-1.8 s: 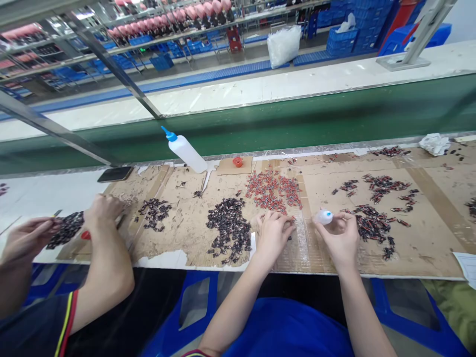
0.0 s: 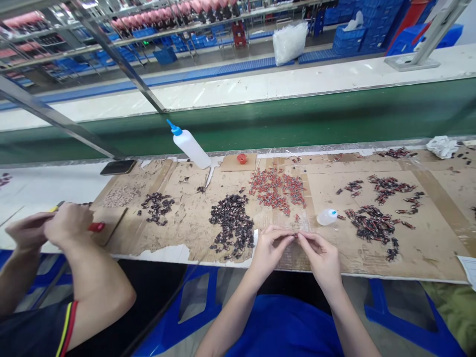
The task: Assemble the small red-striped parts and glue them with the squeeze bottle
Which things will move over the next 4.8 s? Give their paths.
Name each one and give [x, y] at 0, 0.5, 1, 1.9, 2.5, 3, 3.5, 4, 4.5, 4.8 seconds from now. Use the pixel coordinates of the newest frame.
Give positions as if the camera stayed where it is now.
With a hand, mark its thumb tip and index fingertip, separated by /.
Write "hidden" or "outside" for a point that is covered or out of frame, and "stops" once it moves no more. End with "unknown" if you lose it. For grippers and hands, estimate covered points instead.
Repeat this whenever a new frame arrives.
small glue squeeze bottle with blue tip: [327, 217] [327, 217] [327, 217] [331, 225] [333, 231] [318, 232] [318, 232] [328, 228] [331, 220] [331, 221]
small black part: [294, 235] [293, 236] [313, 242] hidden hidden hidden hidden hidden hidden hidden
small red-striped part: [297, 235] [296, 236] [316, 242] hidden hidden hidden hidden hidden hidden hidden
left hand: [292, 237]/[296, 236] [293, 239]/[296, 238] [309, 245]/[310, 238] [269, 218]/[274, 217] [292, 234]/[293, 229] [288, 235]/[291, 229] [288, 236]/[291, 230] [288, 236]/[291, 229] [288, 210]/[292, 213] [292, 215]/[295, 216]
right hand: [298, 237]/[295, 236] [298, 240]/[293, 237] [320, 246]/[313, 241] unknown

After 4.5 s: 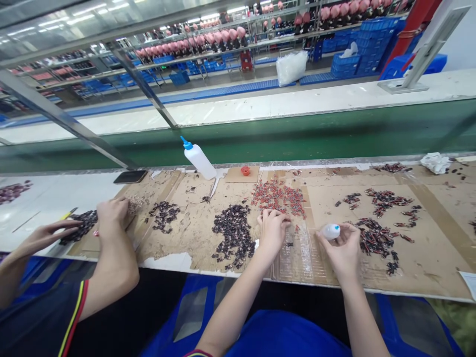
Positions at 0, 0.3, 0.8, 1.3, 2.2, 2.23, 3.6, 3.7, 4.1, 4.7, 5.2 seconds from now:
small glue squeeze bottle with blue tip: [329, 231] [329, 232] [329, 232] [329, 232] [329, 232] [329, 232] [330, 233] [334, 236] [350, 239] [326, 245] [312, 244]
small red-striped part: hidden [294, 225] [294, 230] [297, 239] [298, 243] [298, 243] hidden hidden hidden hidden hidden
left hand: [288, 220]/[292, 224] [291, 225]/[294, 227] [294, 230]/[295, 234] [287, 245]/[292, 245] [293, 246]/[297, 244] [293, 246]/[297, 244] [280, 245]/[287, 245] [281, 242]/[287, 241] [246, 223]/[254, 227] [289, 251]/[290, 247] [284, 250]/[288, 246]
right hand: [317, 231]/[339, 226] [317, 244]/[344, 236] [295, 236]/[295, 230] [298, 242]/[297, 240] [298, 247]/[294, 246] [298, 247]/[294, 246] [322, 236]/[332, 232] [322, 238]/[335, 235] [340, 239]/[346, 235] [320, 241]/[319, 244] [306, 241]/[309, 250]

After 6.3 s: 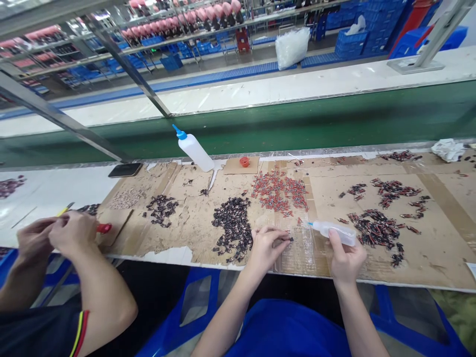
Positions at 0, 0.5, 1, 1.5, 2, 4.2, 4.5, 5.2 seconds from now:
small glue squeeze bottle with blue tip: [334, 232] [337, 224] [335, 225] [335, 225] [335, 225] [336, 222] [344, 226] [321, 236]
left hand: [288, 241]/[290, 237] [283, 215]/[285, 219] [293, 233]/[297, 237] [286, 240]/[291, 240] [288, 241]/[293, 243] [246, 208]/[252, 210] [256, 207]/[260, 208] [284, 242]/[289, 234]
right hand: [328, 229]/[330, 232] [321, 225]/[347, 226] [300, 239]/[301, 236] [297, 239]/[294, 237] [297, 244]/[295, 244] [330, 231]/[338, 218] [330, 231]/[344, 228] [316, 231]/[317, 237]

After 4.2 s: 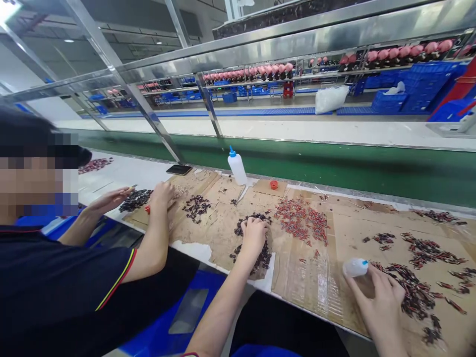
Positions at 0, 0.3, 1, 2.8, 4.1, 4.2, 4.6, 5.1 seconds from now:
small glue squeeze bottle with blue tip: [355, 268] [363, 273] [336, 276] [347, 264] [339, 255] stops
small black part: hidden hidden [303, 273] [301, 272] [307, 274] [308, 275] [309, 276] [312, 278]
left hand: [264, 228]/[269, 232] [273, 230]/[276, 233] [295, 274]/[301, 266] [298, 259]/[300, 263] [299, 272]/[306, 275] [302, 273]/[306, 276] [307, 275]/[310, 277] [310, 280]/[312, 279]
right hand: [347, 276]/[357, 265] [347, 276]/[362, 278] [332, 270]/[332, 279] [333, 262]/[358, 265] [311, 274]/[308, 277] [312, 274]/[309, 276] [312, 275]/[310, 275] [317, 283]/[316, 269]

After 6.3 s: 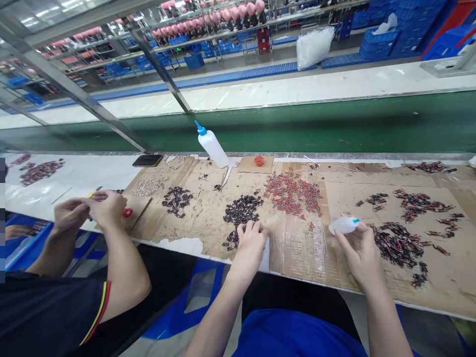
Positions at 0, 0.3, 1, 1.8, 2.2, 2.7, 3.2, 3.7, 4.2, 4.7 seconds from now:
small glue squeeze bottle with blue tip: [344, 226] [363, 236] [332, 250] [329, 249] [337, 247] [347, 238] [340, 231] stops
left hand: [260, 236]/[269, 238] [284, 235]/[291, 236] [292, 248]/[296, 245] [292, 247]/[295, 246] [292, 248]/[295, 244] [308, 226]/[310, 229] [306, 226]/[310, 230] [293, 247]/[297, 238] [296, 245]/[300, 247] [305, 250]/[307, 249]
right hand: [335, 233]/[344, 225] [357, 238]/[361, 234] [324, 247]/[327, 255] [323, 246]/[325, 255] [334, 244]/[334, 251] [331, 234]/[355, 232] [331, 246]/[354, 239] [312, 248]/[307, 243] [308, 247]/[306, 246] [310, 250]/[308, 250]

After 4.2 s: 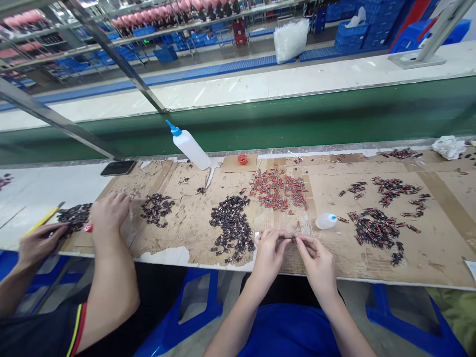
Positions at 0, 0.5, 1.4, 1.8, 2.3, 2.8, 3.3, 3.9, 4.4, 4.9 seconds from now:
small glue squeeze bottle with blue tip: [326, 220] [326, 220] [326, 220] [326, 220] [334, 226] [341, 228] [343, 230] [345, 238] [319, 240] [316, 238]
small black part: [292, 237] [297, 241] [331, 245] hidden hidden hidden hidden hidden hidden hidden
small red-striped part: [296, 236] [299, 240] [335, 245] hidden hidden hidden hidden hidden hidden hidden
left hand: [286, 240]/[290, 241] [294, 244]/[296, 243] [307, 251]/[308, 239] [246, 247]/[252, 250] [252, 242]/[259, 244] [252, 223]/[253, 216] [261, 229]/[263, 208] [283, 234]/[285, 232] [286, 241]/[290, 234] [287, 241]/[291, 236]
right hand: [297, 240]/[295, 240] [298, 244]/[297, 243] [339, 248]/[334, 244] [327, 232]/[338, 217] [323, 231]/[333, 226] [330, 235]/[340, 228] [333, 237]/[342, 231] [339, 235]/[338, 236] [313, 234]/[316, 245] [311, 232]/[314, 243]

